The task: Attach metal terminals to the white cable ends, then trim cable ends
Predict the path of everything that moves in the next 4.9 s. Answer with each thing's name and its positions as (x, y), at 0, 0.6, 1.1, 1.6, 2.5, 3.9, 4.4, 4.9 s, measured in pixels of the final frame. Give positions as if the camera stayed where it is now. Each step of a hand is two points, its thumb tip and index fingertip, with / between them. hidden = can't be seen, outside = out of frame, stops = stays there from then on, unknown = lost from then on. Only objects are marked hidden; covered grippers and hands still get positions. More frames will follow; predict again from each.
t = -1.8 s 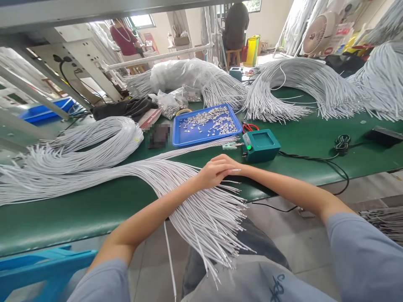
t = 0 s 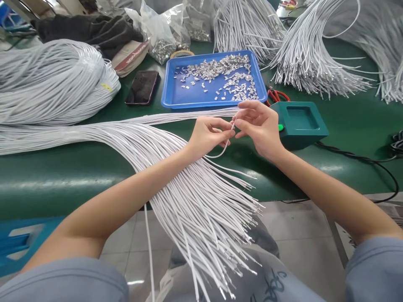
white cable: (224, 150) (224, 149) (225, 148) (225, 148) (224, 149) (225, 149) (225, 151) (227, 126)
left hand: (244, 135)/(234, 133) (243, 131)/(234, 131) (244, 130)/(236, 131) (242, 126)/(234, 129) (244, 129)/(232, 131) (241, 127)/(235, 131) (245, 131)/(235, 133) (227, 130)/(232, 134)
right hand: (233, 122)/(234, 108) (232, 120)/(233, 113) (233, 121)/(234, 107) (238, 118)/(237, 106) (234, 122)/(236, 124) (239, 115)/(236, 112) (234, 123)/(235, 119) (234, 132)/(235, 117)

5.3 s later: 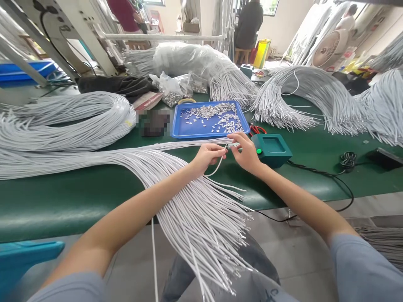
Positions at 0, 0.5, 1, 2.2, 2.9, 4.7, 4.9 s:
white cable: (218, 166) (214, 165) (215, 166) (221, 167) (220, 169) hidden (208, 141)
left hand: (230, 151)/(227, 153) (224, 151)/(223, 156) (223, 155)/(224, 156) (226, 154)/(227, 148) (228, 156)/(226, 150) (240, 183)/(245, 185) (201, 143)/(204, 145)
right hand: (233, 145)/(225, 139) (228, 149)/(222, 148) (227, 150)/(225, 152) (243, 149)/(243, 146) (240, 152)/(241, 151) unknown

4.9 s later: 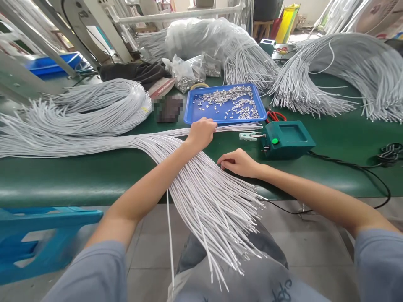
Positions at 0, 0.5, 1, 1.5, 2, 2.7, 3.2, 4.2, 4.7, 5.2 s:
white cable: (220, 128) (224, 120) hidden hidden hidden hidden hidden hidden hidden hidden
white cable: hidden hidden (223, 155) (228, 155) stops
left hand: (213, 129)/(215, 132) (217, 124)/(215, 124) (239, 130)/(237, 136) (238, 136)/(238, 137) (241, 139)/(237, 140) (243, 142)/(236, 142) (243, 139)/(235, 140) (241, 132)/(237, 136) (246, 141)/(237, 140) (247, 144)/(238, 142)
right hand: (225, 163)/(217, 167) (223, 161)/(215, 164) (223, 159)/(220, 165) (238, 135)/(237, 125) (236, 136)/(234, 128) (238, 132)/(241, 126) (241, 134)/(241, 128) (242, 131)/(242, 123) (237, 134)/(235, 124) (239, 136)/(235, 121)

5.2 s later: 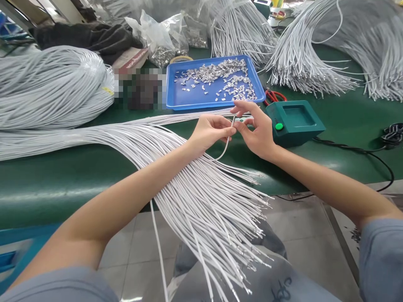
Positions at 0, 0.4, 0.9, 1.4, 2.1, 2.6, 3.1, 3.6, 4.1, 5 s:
left hand: (245, 133)/(233, 130) (245, 132)/(233, 130) (245, 132)/(233, 130) (246, 133)/(232, 131) (241, 123)/(233, 127) (243, 124)/(231, 128) (243, 129)/(235, 135) (227, 122)/(229, 129) (229, 129)/(234, 121) (230, 123)/(234, 118)
right hand: (234, 123)/(229, 102) (236, 122)/(232, 102) (234, 121)/(232, 122) (234, 117)/(230, 119) (235, 116)/(239, 124) (236, 117)/(228, 122) (236, 121)/(239, 129) (238, 117)/(236, 124) (249, 126)/(248, 120) (231, 118)/(232, 122)

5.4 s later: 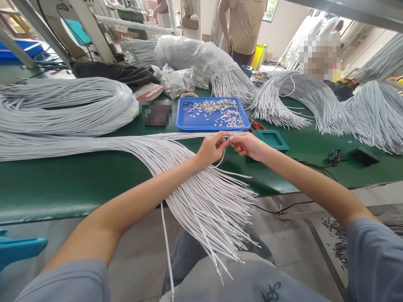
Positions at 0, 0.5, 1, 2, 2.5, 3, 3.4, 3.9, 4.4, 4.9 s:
white cable: (222, 157) (222, 158) (224, 160) (224, 160) (233, 153) (229, 133) (210, 134) (211, 133) hidden hidden
left hand: (227, 144)/(230, 137) (228, 146)/(228, 139) (229, 147)/(229, 141) (228, 148)/(228, 142) (234, 154)/(240, 149) (222, 144)/(228, 145) (196, 138)/(203, 139) (201, 134)/(201, 135) (249, 157)/(238, 162) (236, 146)/(231, 146)
right hand: (230, 142)/(231, 144) (241, 146)/(244, 143) (241, 145)/(242, 144) (243, 132)/(244, 140) (247, 116)/(241, 124) (214, 162)/(209, 167) (213, 164)/(206, 169) (211, 164)/(205, 168) (213, 157)/(217, 161) (230, 136)/(228, 126)

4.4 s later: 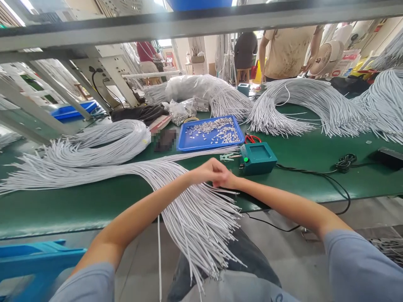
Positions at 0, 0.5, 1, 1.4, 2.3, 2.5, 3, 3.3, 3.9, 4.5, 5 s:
left hand: (229, 174)/(225, 178) (222, 163)/(222, 162) (222, 161)/(222, 162) (222, 161)/(222, 162) (226, 166)/(222, 164) (225, 165)/(222, 163) (226, 163)/(223, 163) (224, 161)/(222, 162) (226, 163)/(222, 163) stops
right hand: (209, 174)/(213, 177) (220, 154)/(219, 144) (218, 158)/(218, 151) (220, 154)/(222, 155) (218, 157)/(224, 153) (219, 157)/(224, 152) (223, 154)/(222, 148) (221, 156)/(219, 150) (219, 156)/(220, 149) stops

